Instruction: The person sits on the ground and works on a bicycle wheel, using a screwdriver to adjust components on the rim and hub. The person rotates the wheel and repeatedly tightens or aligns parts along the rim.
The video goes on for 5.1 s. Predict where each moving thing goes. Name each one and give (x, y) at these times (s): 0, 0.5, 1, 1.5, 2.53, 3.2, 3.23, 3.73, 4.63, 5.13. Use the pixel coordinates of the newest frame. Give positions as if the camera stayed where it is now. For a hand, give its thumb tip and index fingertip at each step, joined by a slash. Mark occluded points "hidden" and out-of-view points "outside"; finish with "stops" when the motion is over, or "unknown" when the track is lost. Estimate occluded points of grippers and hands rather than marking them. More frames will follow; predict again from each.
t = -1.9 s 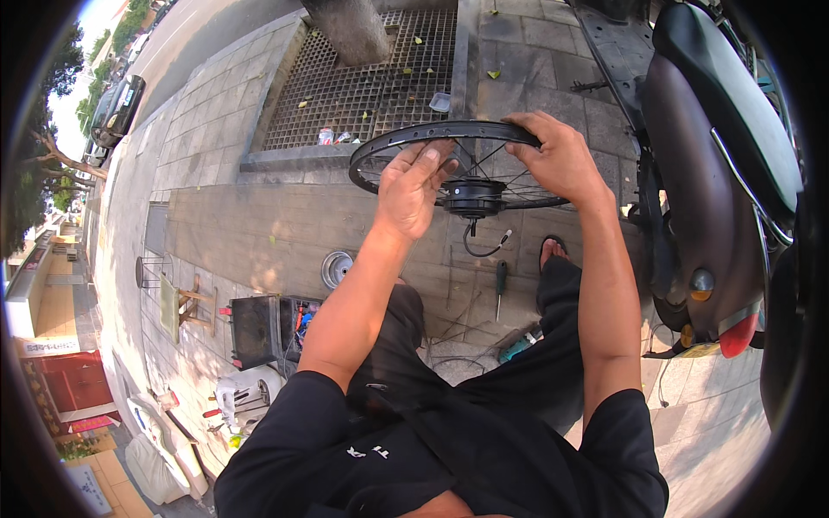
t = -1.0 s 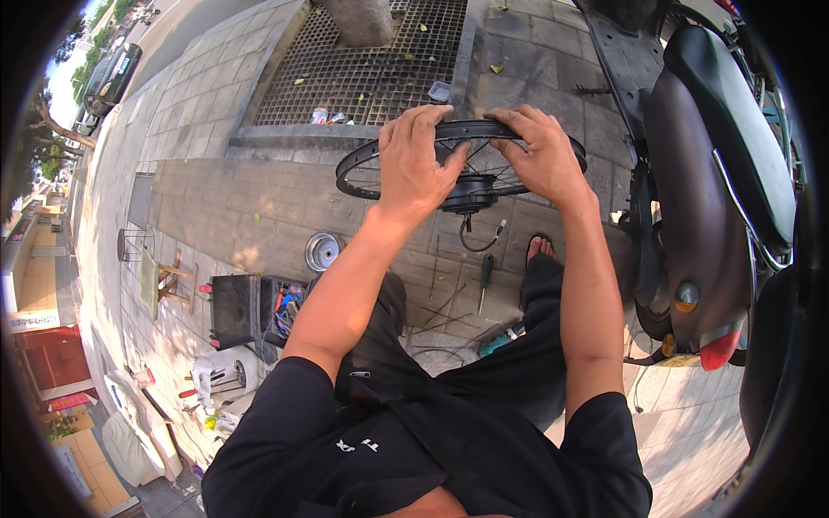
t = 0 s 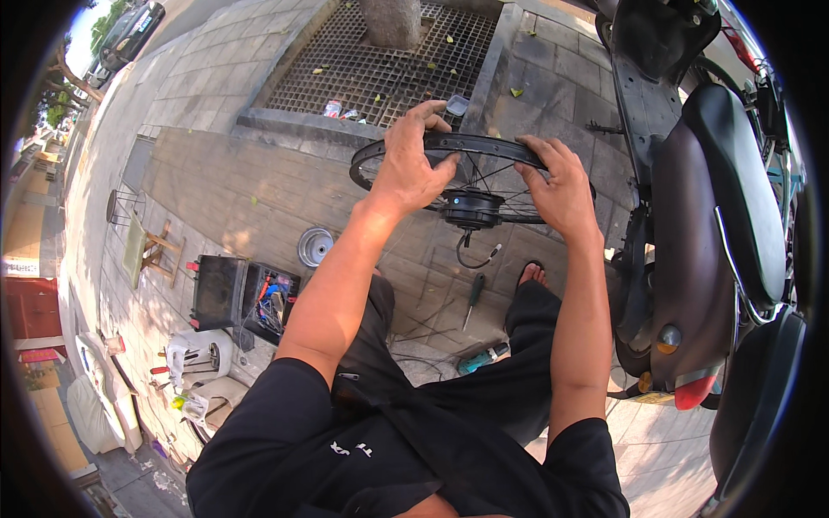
black spoked bicycle wheel with hub motor: (473, 201) (470, 199) (470, 198) (470, 199) (469, 195) (477, 189) (475, 186) (463, 179) (471, 180) (474, 185)
left hand: (454, 158)/(442, 104) (467, 159)/(448, 104) (459, 154)/(443, 102) (469, 157)/(451, 103) (464, 149)/(457, 109) (459, 119)/(451, 99) (456, 118)/(447, 98) (441, 107)/(429, 89) (440, 105)/(427, 87) (448, 105)/(434, 85)
right hand: (525, 167)/(525, 137) (523, 165)/(522, 136) (522, 161)/(523, 134) (520, 160)/(522, 133) (521, 155)/(521, 130) (520, 129)/(528, 104) (534, 130)/(543, 110) (502, 196)/(497, 202) (532, 183)/(525, 183) (508, 149)/(509, 141)

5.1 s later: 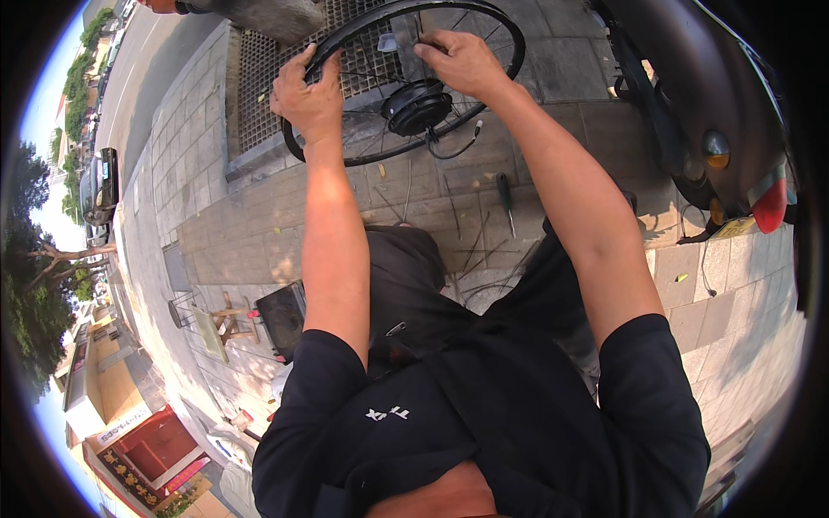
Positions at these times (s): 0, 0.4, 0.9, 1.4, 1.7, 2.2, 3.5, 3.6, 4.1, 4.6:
black spoked bicycle wheel with hub motor: (413, 100) (409, 104) (394, 105) (394, 105) (406, 109) (414, 104) stops
left hand: (337, 53)/(312, 49) (316, 68)/(292, 69) (329, 74)/(312, 62) (352, 71)/(332, 53) (365, 64)/(351, 43) (334, 57)/(322, 33) (323, 67)/(322, 46) (326, 66)/(323, 46) (350, 74)/(338, 54) (351, 74)/(339, 54)
right hand: (417, 48)/(419, 41) (391, 53)/(393, 43) (373, 75)/(370, 68) (385, 73)/(382, 65) (397, 65)/(396, 58) (419, 60)/(417, 53) (419, 60)/(419, 53) (420, 59)/(418, 52) stops

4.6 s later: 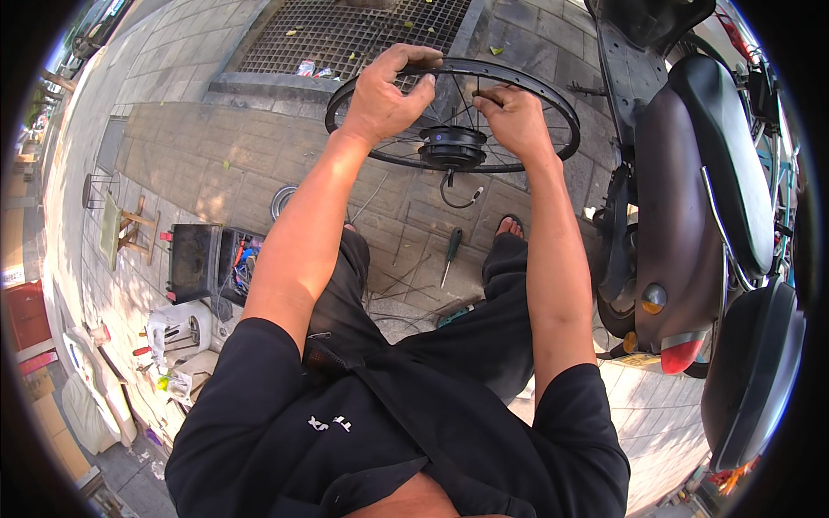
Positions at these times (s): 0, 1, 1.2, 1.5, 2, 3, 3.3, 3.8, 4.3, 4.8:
left hand: (432, 80)/(436, 56) (407, 71)/(419, 47) (405, 70)/(418, 48) (402, 68)/(418, 48) (403, 68)/(418, 48) (424, 54)/(444, 37) (430, 51)/(444, 34) (428, 45)/(448, 30) (432, 42)/(453, 31) (435, 43)/(455, 31)
right hand: (482, 101)/(481, 92) (475, 103)/(474, 95) (473, 104)/(474, 95) (472, 103)/(474, 94) (474, 103)/(473, 95) (489, 96)/(492, 90) (492, 90)/(495, 86) (493, 88)/(496, 83) stops

